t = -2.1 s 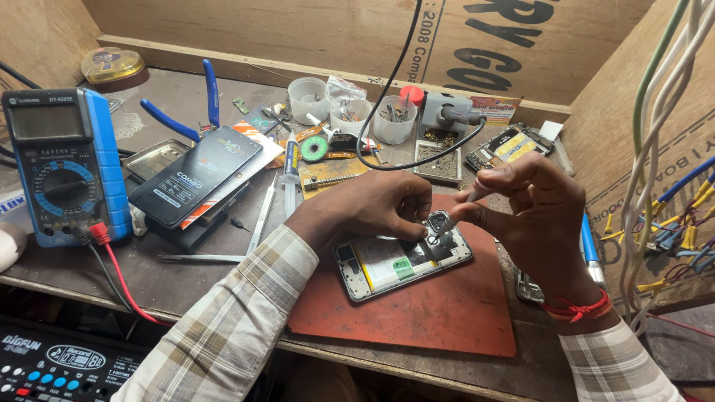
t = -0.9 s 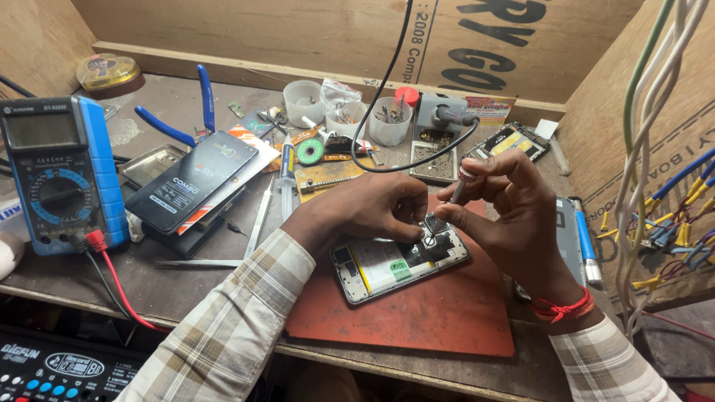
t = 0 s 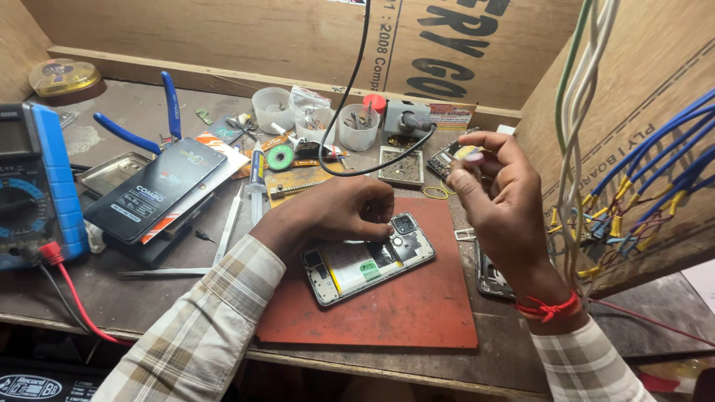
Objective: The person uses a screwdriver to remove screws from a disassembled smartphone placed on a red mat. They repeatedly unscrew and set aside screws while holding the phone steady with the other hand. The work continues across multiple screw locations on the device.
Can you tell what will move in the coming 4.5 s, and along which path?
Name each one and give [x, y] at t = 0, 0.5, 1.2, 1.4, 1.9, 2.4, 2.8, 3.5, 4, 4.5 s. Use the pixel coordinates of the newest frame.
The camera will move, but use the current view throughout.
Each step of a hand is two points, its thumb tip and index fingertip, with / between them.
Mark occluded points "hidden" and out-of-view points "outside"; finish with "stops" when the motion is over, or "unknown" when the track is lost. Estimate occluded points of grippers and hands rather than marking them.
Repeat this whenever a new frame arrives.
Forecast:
precision screwdriver with pink cap: [466, 170] [508, 210] [505, 217] [497, 209] [405, 228] [403, 231] [403, 230] [404, 235] [405, 189] [435, 178]
left hand: [386, 235]/[380, 219] [384, 231]/[376, 217] [388, 217]/[376, 205] [388, 213]/[371, 202] [382, 196]/[368, 187] [379, 197]/[367, 188] [379, 197]/[368, 188] [377, 198]/[367, 189] [375, 202]/[363, 194] [375, 206]/[360, 197]
right hand: [457, 171]/[461, 146] [503, 211]/[510, 213] [492, 224]/[504, 220] [483, 214]/[494, 208] [410, 235]/[401, 223] [410, 240]/[397, 227] [412, 240]/[398, 227] [408, 247]/[397, 236] [416, 188]/[410, 168] [435, 176]/[455, 147]

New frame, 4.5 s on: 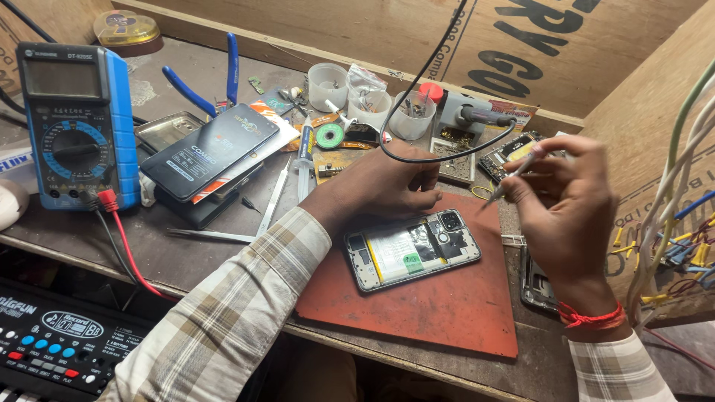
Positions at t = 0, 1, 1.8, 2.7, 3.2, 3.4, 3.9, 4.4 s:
precision screwdriver with pink cap: [508, 179] [480, 190] [471, 203] [474, 200] [464, 201] [473, 193] [471, 197] [515, 184]
left hand: [433, 198]/[417, 187] [429, 214]/[422, 202] [427, 211]/[421, 201] [428, 212]/[422, 201] [432, 211]/[422, 199] stops
right hand: [507, 176]/[538, 149] [475, 197]/[508, 160] [467, 210]/[501, 180] [466, 210]/[499, 180] [464, 214]/[490, 182] [466, 209]/[500, 176] [469, 209]/[497, 178] [508, 183]/[528, 150]

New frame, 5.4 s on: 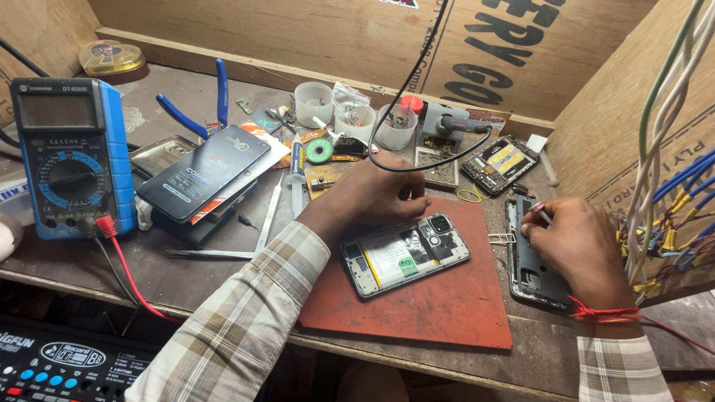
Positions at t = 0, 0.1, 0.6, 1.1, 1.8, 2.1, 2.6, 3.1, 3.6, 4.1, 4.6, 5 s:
precision screwdriver with pink cap: [540, 213] [537, 216] [532, 218] [535, 214] [541, 211] [537, 215] [532, 201] [472, 235] [401, 275] [401, 279] stops
right hand: [530, 227]/[530, 224] [527, 227]/[525, 224] [526, 227]/[523, 223] [534, 222]/[528, 218] [532, 216]/[534, 217] [528, 224]/[529, 220] [518, 201]/[523, 196] [400, 275]/[401, 263] [396, 278]/[398, 271] [389, 281]/[390, 280] [397, 276]/[392, 281] [397, 279]/[392, 279]

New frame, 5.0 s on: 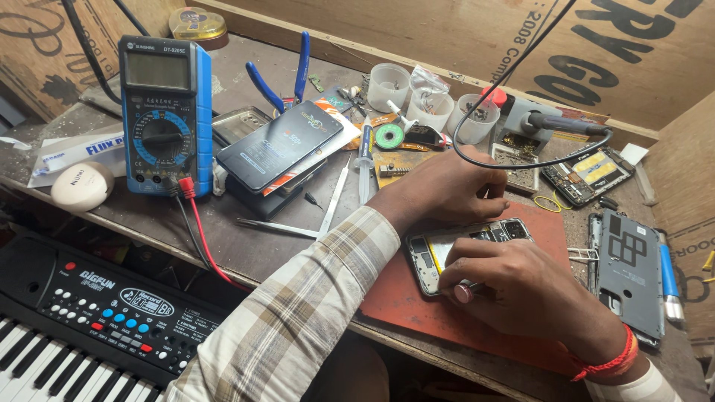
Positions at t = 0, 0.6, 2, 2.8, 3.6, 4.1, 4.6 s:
precision screwdriver with pink cap: [467, 291] [467, 287] [474, 293] [483, 301] [545, 267] [513, 254] [509, 247]
left hand: [501, 209]/[490, 199] [503, 208]/[492, 199] [506, 208]/[495, 200] [508, 208]/[499, 200] [511, 211]/[505, 195] [509, 207]/[516, 189] [497, 214]/[504, 196]
right hand: [457, 288]/[453, 288] [457, 286]/[456, 282] [464, 292]/[463, 291] [471, 298]/[465, 298] [548, 269]/[523, 218] [525, 242]/[514, 209] [515, 232]/[538, 202]

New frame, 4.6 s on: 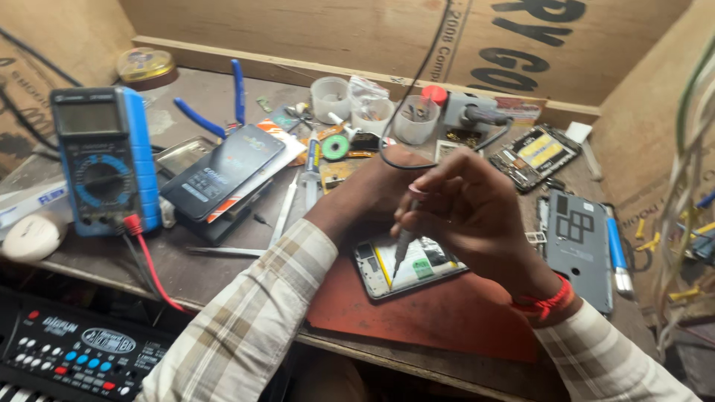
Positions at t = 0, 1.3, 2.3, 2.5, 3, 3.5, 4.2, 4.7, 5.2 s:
precision screwdriver with pink cap: [404, 236] [379, 251] [388, 254] [383, 248] [382, 249] [384, 244] [383, 252] [450, 198] [565, 242]
left hand: [425, 206]/[430, 188] [420, 203]/[427, 190] [419, 201]/[425, 186] [420, 195]/[424, 182] [416, 201]/[419, 192] [418, 193]/[421, 187] [412, 199]/[419, 189] [425, 203]/[420, 190] [428, 202]/[417, 198]
right hand: [409, 220]/[423, 190] [383, 274]/[382, 230] [386, 259]/[407, 232] [386, 257]/[396, 219] [382, 264]/[397, 222] [377, 267]/[390, 218] [379, 266]/[393, 233] [434, 216]/[420, 175] [570, 250]/[559, 240]

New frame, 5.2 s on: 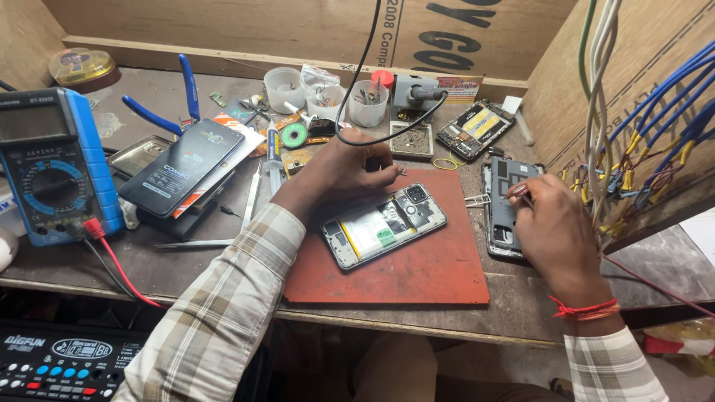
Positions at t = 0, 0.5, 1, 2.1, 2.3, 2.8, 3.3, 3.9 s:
precision screwdriver with pink cap: [520, 195] [510, 200] [498, 194] [361, 228] [363, 223] [377, 215] [369, 243] [376, 231]
left hand: [396, 173]/[386, 171] [395, 173]/[386, 171] [398, 174]/[386, 171] [396, 159]/[383, 156] stops
right hand: [523, 201]/[514, 194] [510, 205]/[504, 200] [495, 199]/[488, 193] [363, 229]/[356, 230] [361, 222]/[353, 223] [368, 213]/[356, 199] [362, 236]/[354, 214] [376, 225]/[360, 218]

